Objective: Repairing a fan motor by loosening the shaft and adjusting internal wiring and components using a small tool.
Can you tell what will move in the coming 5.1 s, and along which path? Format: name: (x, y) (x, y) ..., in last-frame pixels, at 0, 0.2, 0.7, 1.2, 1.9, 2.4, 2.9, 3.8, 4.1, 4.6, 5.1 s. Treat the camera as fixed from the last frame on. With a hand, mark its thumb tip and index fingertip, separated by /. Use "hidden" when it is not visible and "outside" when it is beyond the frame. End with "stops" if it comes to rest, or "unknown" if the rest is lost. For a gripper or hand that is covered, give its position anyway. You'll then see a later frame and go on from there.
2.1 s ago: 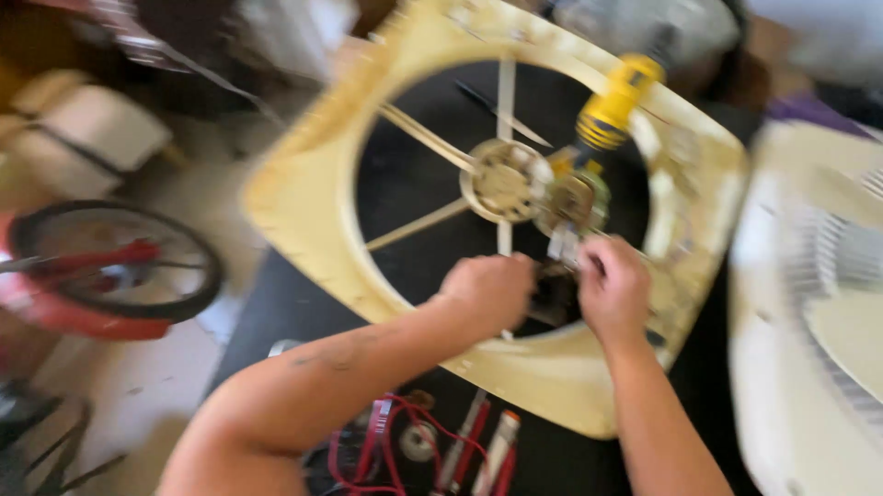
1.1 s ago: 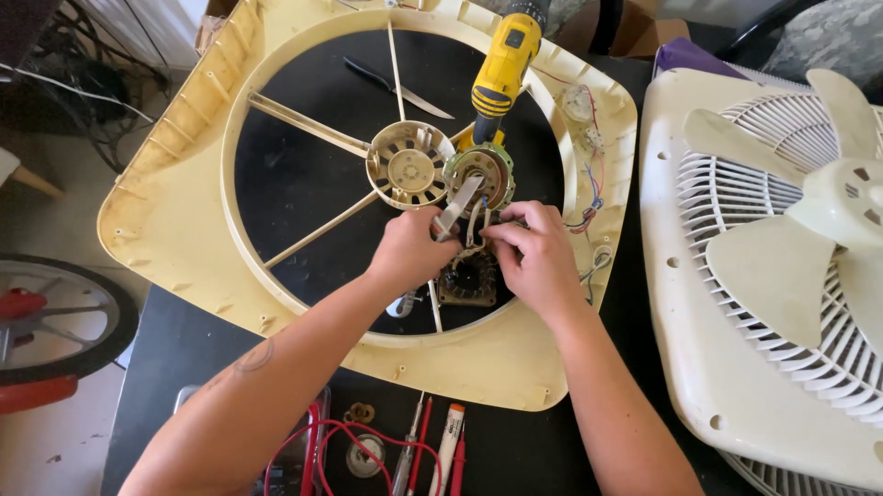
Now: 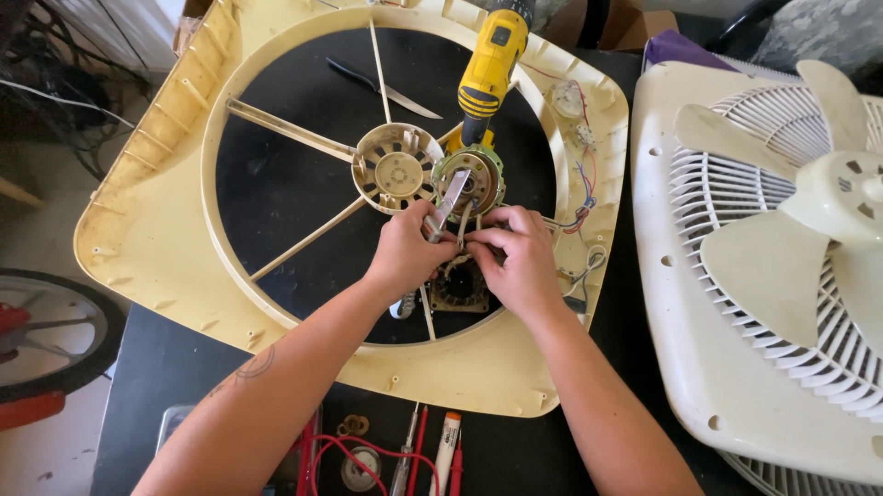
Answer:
silver utility knife: (432, 234) (434, 234) (396, 240) (383, 262) (389, 247) (390, 243) (389, 241) (385, 248) (389, 247) (381, 251) (418, 258)
left hand: (451, 245)/(441, 228) (450, 243)/(442, 230) (400, 252)/(404, 237) (408, 270)/(427, 235) (411, 263)/(432, 229) (400, 252)/(436, 227) (402, 246)/(438, 222) (416, 257)/(441, 232) (420, 238)/(434, 223) (407, 254)/(434, 232) (426, 266)/(418, 260)
right hand: (469, 243)/(469, 240) (467, 246)/(472, 243) (473, 230)/(462, 224) (465, 226)/(459, 232) (459, 223)/(456, 230) (462, 222)/(454, 225) (459, 244)/(460, 227) (467, 232)/(472, 229) (477, 228)/(476, 226) (474, 234)/(478, 229) (481, 235)/(483, 234)

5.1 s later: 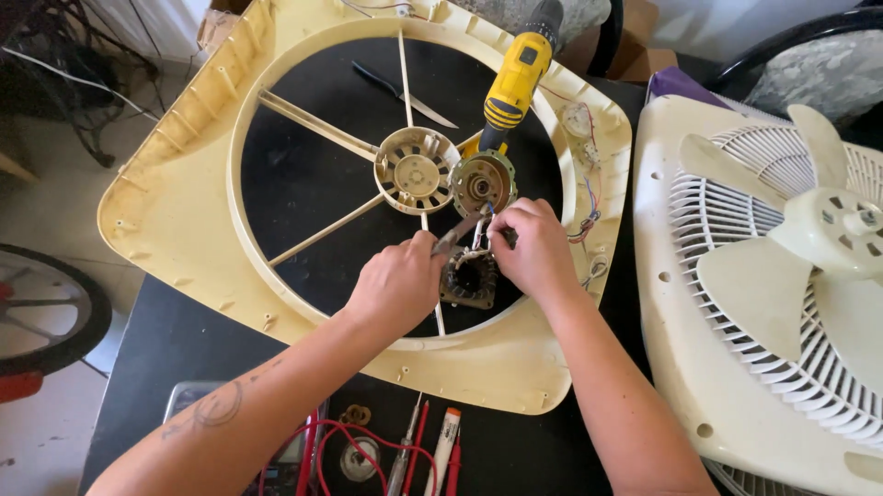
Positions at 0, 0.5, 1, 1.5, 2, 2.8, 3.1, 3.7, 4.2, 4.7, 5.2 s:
silver utility knife: (432, 254) (443, 269) (454, 272) (440, 279) (417, 259) (449, 227) stops
left hand: (439, 261)/(430, 256) (451, 264)/(440, 264) (464, 266)/(451, 269) (460, 262)/(443, 266) (438, 265)/(422, 261) (465, 239)/(460, 227) stops
right hand: (492, 237)/(495, 235) (485, 235)/(491, 236) (486, 236)/(492, 236) (511, 241)/(514, 242) (484, 246)/(490, 242) (479, 242)/(481, 237) stops

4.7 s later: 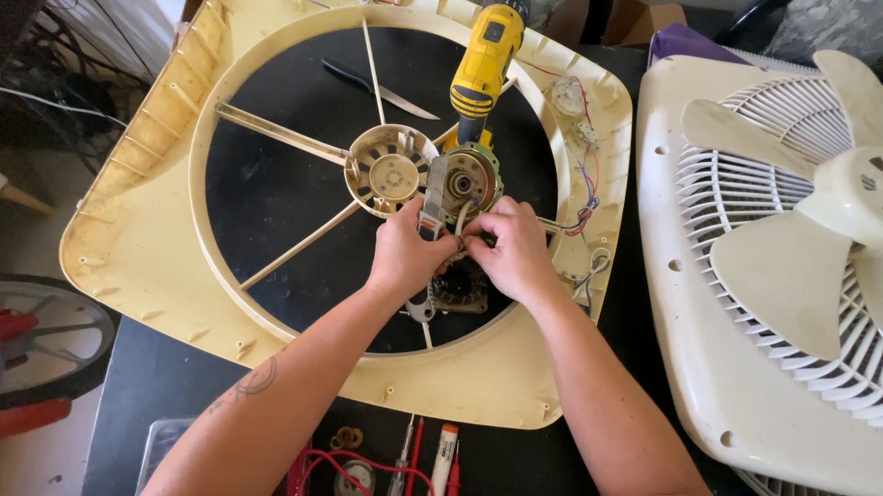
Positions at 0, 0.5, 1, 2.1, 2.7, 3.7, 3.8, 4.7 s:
silver utility knife: (429, 231) (427, 232) (425, 226) (426, 234) (427, 232) (423, 232) (421, 231) (380, 253)
left hand: (450, 240)/(440, 235) (447, 240)/(438, 236) (448, 239)/(432, 226) (448, 244)/(441, 237) (445, 243)/(441, 237) (455, 240)/(429, 221) (453, 237)/(423, 215) (411, 250)/(394, 255)

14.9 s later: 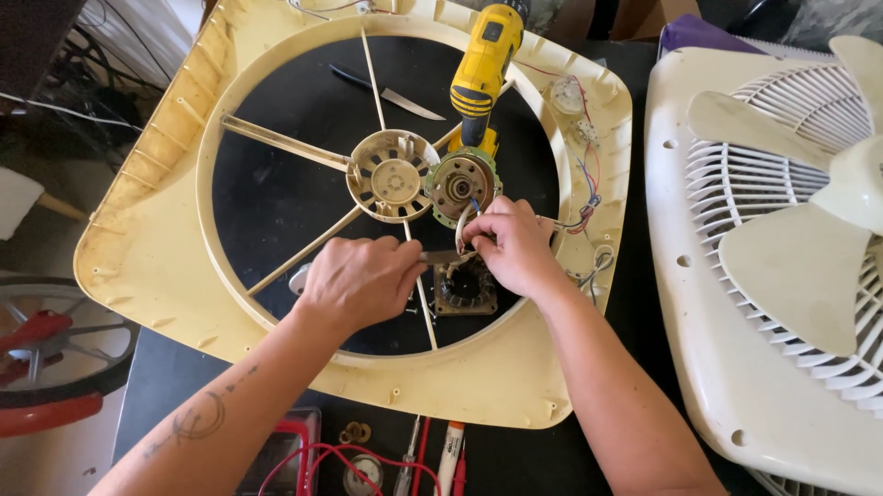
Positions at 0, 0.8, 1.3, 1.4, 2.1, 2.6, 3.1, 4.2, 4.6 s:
left hand: (417, 269)/(404, 265) (427, 251)/(411, 252) (430, 255)/(413, 263) (431, 256)/(411, 264) (426, 254)/(407, 258) (416, 254)/(408, 254) (422, 259)/(412, 260) (416, 253)/(409, 253) (414, 252)/(412, 247)

